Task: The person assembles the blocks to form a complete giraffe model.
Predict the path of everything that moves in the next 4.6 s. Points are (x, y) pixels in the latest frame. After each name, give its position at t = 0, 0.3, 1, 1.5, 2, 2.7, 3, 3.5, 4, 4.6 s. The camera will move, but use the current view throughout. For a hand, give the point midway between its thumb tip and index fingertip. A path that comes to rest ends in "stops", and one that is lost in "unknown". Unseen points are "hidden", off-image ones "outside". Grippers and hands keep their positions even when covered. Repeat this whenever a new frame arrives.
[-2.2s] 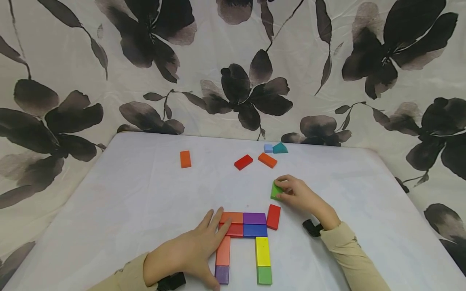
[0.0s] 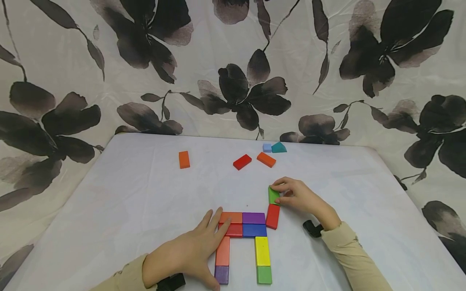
orange rectangular block: (266, 160) (266, 160) (266, 160) (266, 160) (266, 160) (266, 160) (265, 160) (266, 162) (269, 172) (271, 176)
right hand: (265, 193) (265, 193) (265, 193) (265, 192) (265, 193) (266, 176) (261, 161) (258, 162) (258, 172) (261, 175)

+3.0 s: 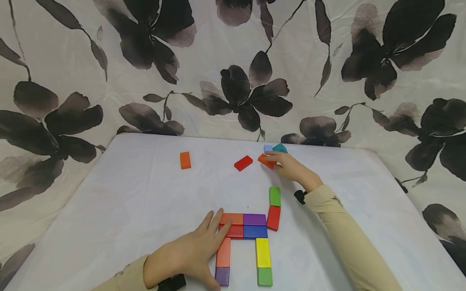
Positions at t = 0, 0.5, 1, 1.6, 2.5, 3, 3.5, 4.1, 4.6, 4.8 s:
orange rectangular block: (266, 162) (268, 163) (270, 173) (272, 177) stops
right hand: (263, 162) (259, 163) (259, 173) (262, 176) (263, 177) (263, 177) (263, 177) (263, 175) (250, 156) (238, 160)

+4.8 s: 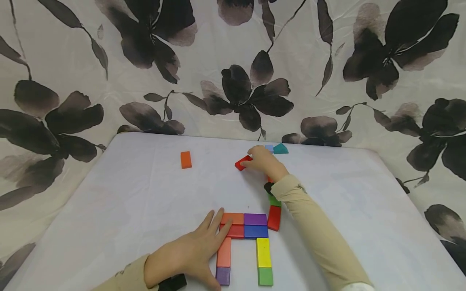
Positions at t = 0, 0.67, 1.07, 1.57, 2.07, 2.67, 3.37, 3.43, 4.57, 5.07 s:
red rectangular block: (242, 163) (251, 162) (262, 161) (268, 162) stops
right hand: (239, 160) (244, 162) (256, 161) (260, 160) (261, 161) (261, 160) (265, 146) (265, 147) (263, 154) (262, 154)

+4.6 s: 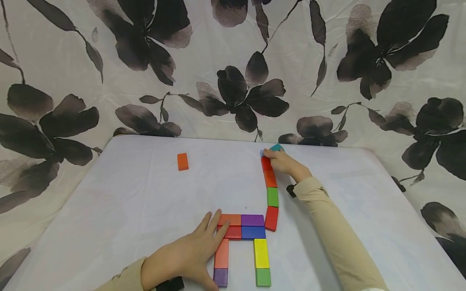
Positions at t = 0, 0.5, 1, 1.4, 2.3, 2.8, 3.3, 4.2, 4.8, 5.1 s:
teal triangular block: (277, 147) (277, 147) (273, 150) (276, 151) (281, 162) (280, 158) (279, 156) stops
right hand: (260, 154) (259, 154) (265, 148) (272, 150) (273, 157) (274, 152) (273, 152) (269, 151) (268, 139) (261, 162)

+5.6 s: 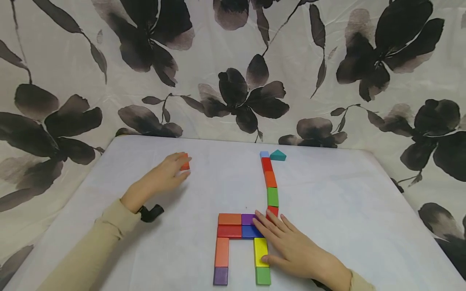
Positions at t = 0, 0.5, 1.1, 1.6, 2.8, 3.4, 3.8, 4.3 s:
orange rectangular block: (186, 163) (184, 161) (186, 174) (197, 207) (205, 222) stops
left hand: (185, 166) (180, 160) (181, 175) (191, 207) (192, 220) stops

